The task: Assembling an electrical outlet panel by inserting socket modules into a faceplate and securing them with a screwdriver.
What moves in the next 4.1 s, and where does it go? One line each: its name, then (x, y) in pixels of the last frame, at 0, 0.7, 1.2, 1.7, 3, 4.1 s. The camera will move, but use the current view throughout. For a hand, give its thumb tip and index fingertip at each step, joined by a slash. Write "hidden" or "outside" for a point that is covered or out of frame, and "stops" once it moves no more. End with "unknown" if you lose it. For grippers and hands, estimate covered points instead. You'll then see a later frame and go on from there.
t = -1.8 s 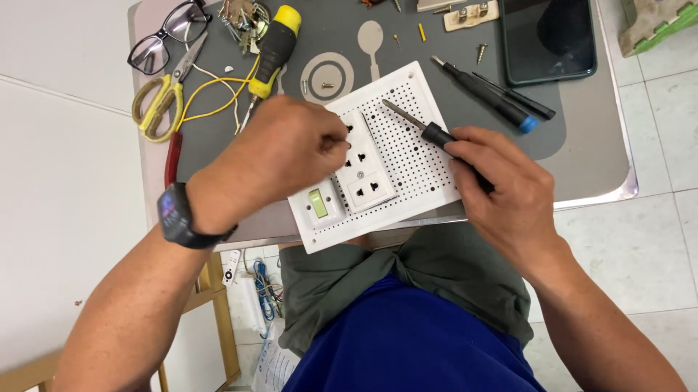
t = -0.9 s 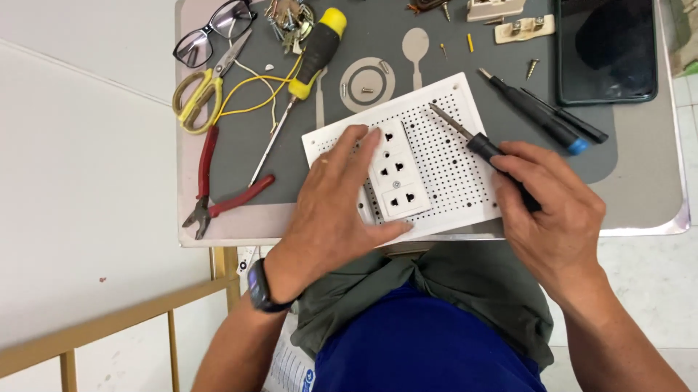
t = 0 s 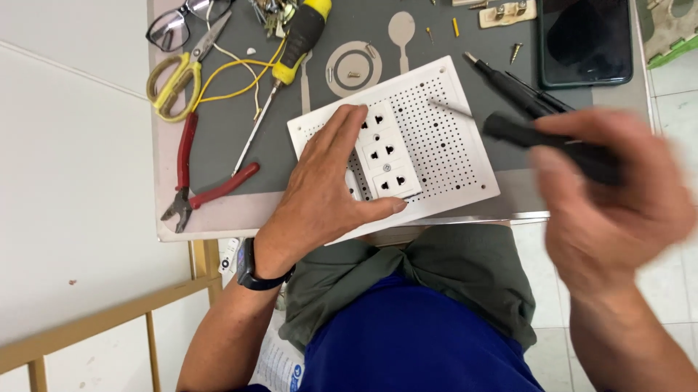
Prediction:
black-handled screwdriver: (521, 133) (415, 161) (381, 172) (350, 182) (356, 168) (520, 89)
white triple socket cover: (383, 152) (382, 153) (377, 182) (371, 188) (372, 171) (310, 117)
left hand: (400, 208)/(364, 109) (401, 210)/(356, 107) (393, 208)/(375, 134) (393, 204)/(375, 147) (413, 210)/(383, 112) (304, 119)/(317, 109)
right hand: (538, 146)/(581, 122) (425, 127)/(422, 122) (338, 138)/(357, 133) (351, 179)/(332, 161) (337, 174)/(334, 119) outside/(548, 47)

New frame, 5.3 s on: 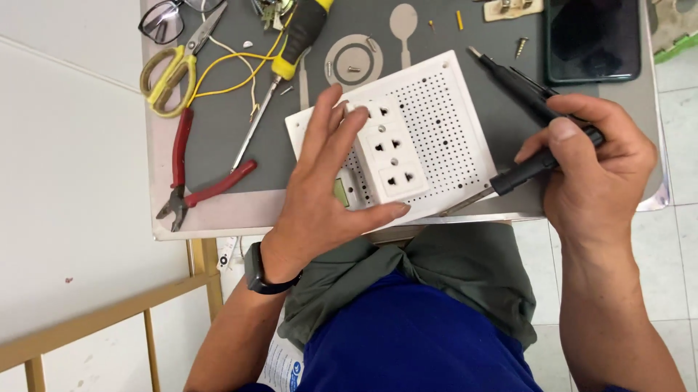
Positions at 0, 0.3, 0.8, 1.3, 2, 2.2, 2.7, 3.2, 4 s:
black-handled screwdriver: (521, 174) (520, 176) (518, 179) (527, 178) (518, 181) (520, 180) (450, 157) (422, 154) (454, 140)
left hand: (403, 206)/(364, 115) (384, 208)/(376, 127) (344, 134)/(333, 82) (314, 69)/(311, 71) (388, 175)/(396, 175) (380, 189)/(391, 144) (397, 210)/(364, 109) (395, 212)/(365, 111) (390, 211)/(362, 117)
right hand: (556, 120)/(552, 104) (551, 123)/(547, 107) (553, 124)/(545, 107) (561, 124)/(555, 108) (549, 127)/(544, 112) (558, 126)/(551, 112) (490, 106)/(488, 86) (428, 111)/(427, 106) (497, 78)/(493, 92)

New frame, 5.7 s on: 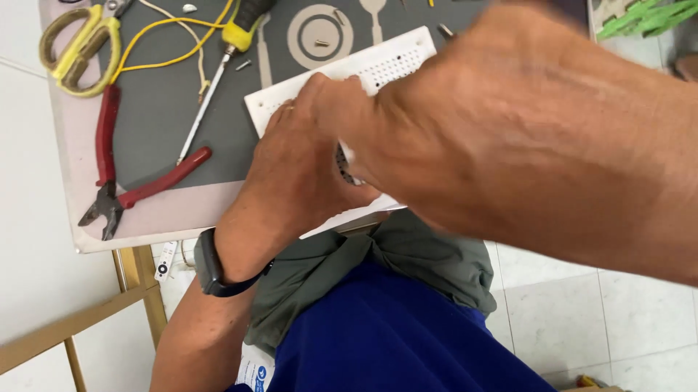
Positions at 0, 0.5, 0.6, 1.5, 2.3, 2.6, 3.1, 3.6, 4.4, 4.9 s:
black-handled screwdriver: hidden hidden hidden (426, 96) (488, 139) (486, 145) stops
white triple socket cover: (351, 156) (350, 138) (359, 162) (365, 136) stops
thin metal screw: (338, 17) (338, 17) (338, 17) (338, 17) (338, 17) (326, 20) (302, 26) (276, 32) (289, 55) (295, 66)
short brass screw: (322, 42) (322, 42) (322, 42) (322, 42) (322, 42) (322, 42) (322, 42) (322, 42) (297, 47) (279, 50)
left hand: (376, 183)/(359, 100) (373, 192)/(351, 83) (373, 190)/(353, 85) (377, 200)/(352, 88) (321, 13)/(315, 23) (330, 16)/(335, 30) (322, 22)/(328, 32) (276, 18)/(284, 13) (313, 48)/(305, 62) (274, 29)/(286, 42)

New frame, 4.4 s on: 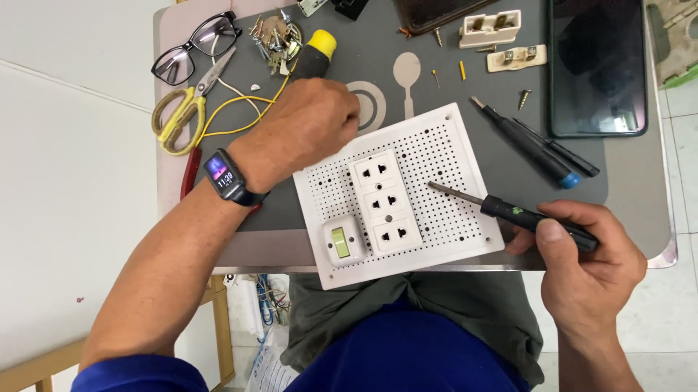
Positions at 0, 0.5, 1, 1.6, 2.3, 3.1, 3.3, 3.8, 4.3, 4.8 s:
black-handled screwdriver: (508, 212) (512, 212) (510, 209) (506, 215) (510, 212) (513, 214) (517, 220) (513, 221) (511, 226) (510, 230)
short brass screw: (330, 118) (313, 123) (316, 140) hidden hidden (319, 129) stops
left hand: (346, 115)/(338, 127) (304, 114)/(314, 123) (308, 135)/(319, 140) (299, 143)/(310, 132) (295, 134)/(307, 138) (240, 67)/(234, 45) (280, 52)/(265, 4) (271, 38)/(275, 1) (278, 29)/(281, 3) (286, 18)/(292, 27)
right hand: (546, 218)/(545, 208) (551, 217)/(552, 209) (544, 216)/(546, 207) (539, 221)/(540, 214) (546, 217)/(547, 209) (547, 224)/(552, 212) (550, 229)/(553, 217) (548, 237)/(526, 238) (539, 238)/(526, 237) (535, 237)/(522, 238)

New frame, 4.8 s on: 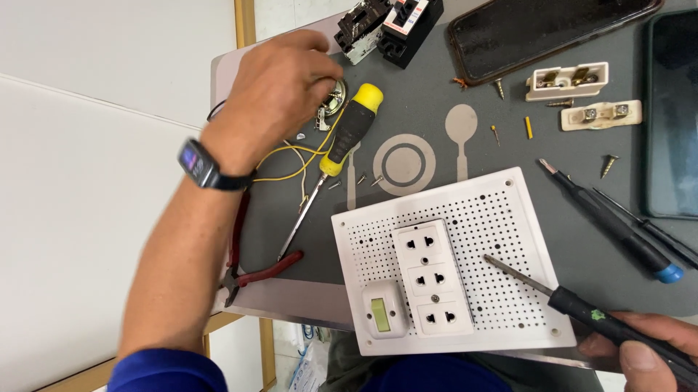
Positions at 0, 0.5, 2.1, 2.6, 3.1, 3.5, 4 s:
black-handled screwdriver: (582, 311) (592, 312) hidden hidden (664, 294) (659, 296) (651, 291)
round magnet covered in screws: (329, 98) (312, 104) (304, 103) (304, 103) (301, 100) (298, 102) (298, 110)
left hand: (331, 79)/(337, 86) (311, 74)/(303, 79) (284, 131)/(313, 66) (290, 134)/(311, 74) (293, 118)/(305, 97) (295, 112)/(307, 73) (286, 137)/(308, 79)
right hand: (616, 329)/(598, 322) (638, 345)/(626, 324) unknown

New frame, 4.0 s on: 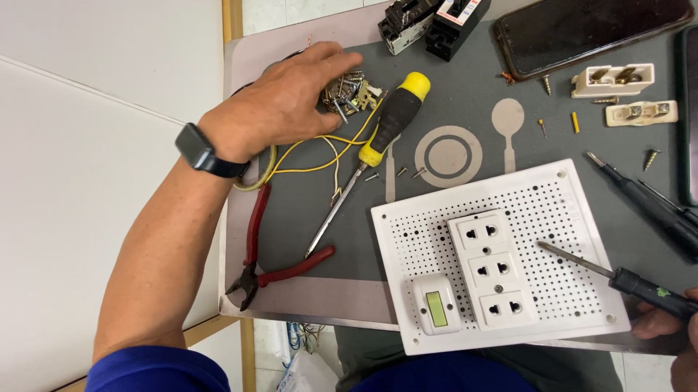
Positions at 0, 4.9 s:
round magnet covered in screws: (348, 93) (358, 72)
left hand: (332, 120)/(360, 60) (346, 86)/(350, 93)

